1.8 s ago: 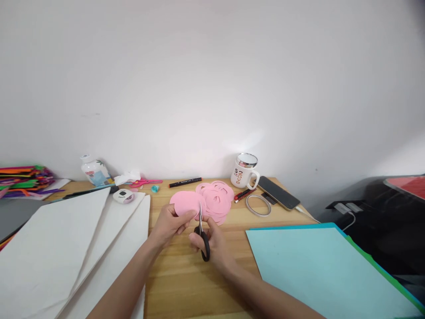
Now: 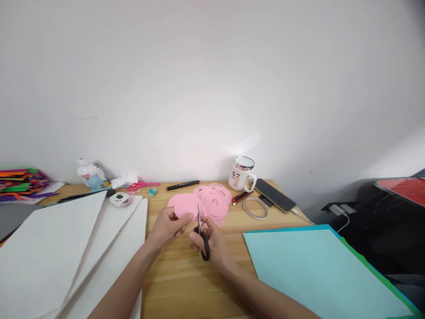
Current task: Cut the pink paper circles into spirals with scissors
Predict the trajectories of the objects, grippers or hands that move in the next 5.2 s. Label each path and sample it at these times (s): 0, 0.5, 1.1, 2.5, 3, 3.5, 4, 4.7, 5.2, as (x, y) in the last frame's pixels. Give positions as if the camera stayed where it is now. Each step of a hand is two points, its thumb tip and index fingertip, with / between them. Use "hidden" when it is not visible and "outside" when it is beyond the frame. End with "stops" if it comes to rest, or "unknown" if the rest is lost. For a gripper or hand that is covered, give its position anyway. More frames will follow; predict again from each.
left hand: (195, 215)/(183, 227) (193, 213)/(188, 223) (195, 217)/(186, 228) (196, 218)/(189, 229) (196, 217)/(188, 226) (194, 216)/(188, 224) (193, 212)/(189, 219) (196, 216)/(189, 224) (193, 213)/(184, 223)

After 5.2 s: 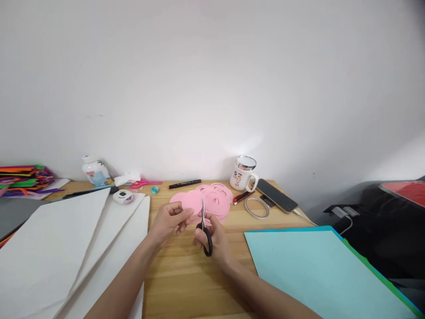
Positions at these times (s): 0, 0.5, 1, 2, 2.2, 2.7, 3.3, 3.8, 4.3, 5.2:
left hand: (195, 211)/(186, 220) (195, 209)/(191, 220) (198, 214)/(192, 230) (195, 210)/(186, 224) (196, 210)/(187, 225) (200, 214)/(189, 232) (197, 212)/(188, 228) (199, 213)/(193, 231) stops
right hand: (194, 230)/(199, 219) (192, 233)/(197, 223) (190, 238)/(198, 222) (192, 233)/(197, 222) (191, 234)/(197, 223) (194, 235)/(197, 223) (193, 232)/(197, 221) stops

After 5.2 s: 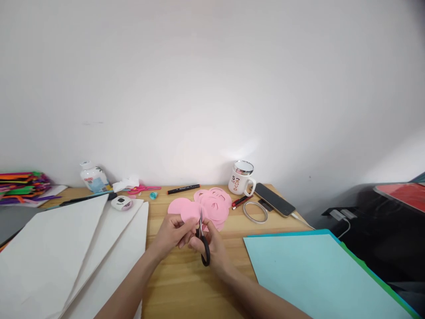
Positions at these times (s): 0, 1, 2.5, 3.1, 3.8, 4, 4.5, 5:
left hand: (197, 219)/(192, 236) (198, 219)/(189, 237) (198, 220)/(193, 237) (195, 218)/(192, 235) (193, 217)/(192, 231) (196, 219)/(193, 234) (194, 218)/(189, 234) (189, 212)/(186, 228)

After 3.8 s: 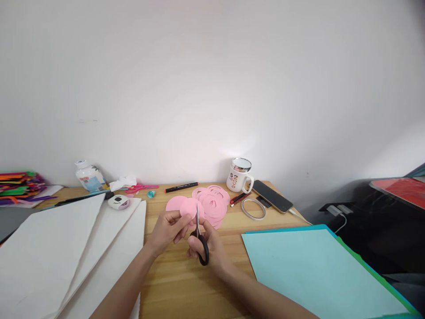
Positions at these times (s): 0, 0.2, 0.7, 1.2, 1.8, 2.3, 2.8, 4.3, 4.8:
left hand: (191, 214)/(189, 228) (194, 216)/(190, 232) (192, 216)/(187, 232) (186, 210)/(184, 225) (193, 217)/(184, 231) (191, 214)/(184, 228) (189, 213)/(181, 226) (186, 210)/(180, 225) (193, 215)/(189, 230)

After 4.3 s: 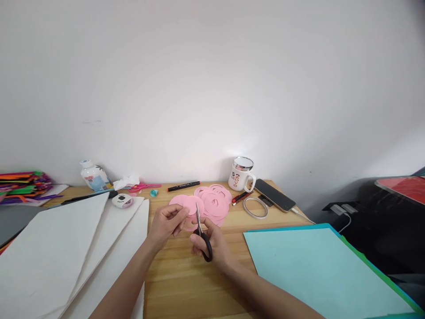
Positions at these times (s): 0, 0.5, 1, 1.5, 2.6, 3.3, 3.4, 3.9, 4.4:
left hand: (188, 208)/(182, 223) (195, 213)/(191, 227) (195, 214)/(191, 228) (190, 211)/(184, 227) (190, 210)/(184, 226) (192, 210)/(186, 225) (193, 211)/(184, 227) (193, 213)/(188, 226) (187, 209)/(184, 221)

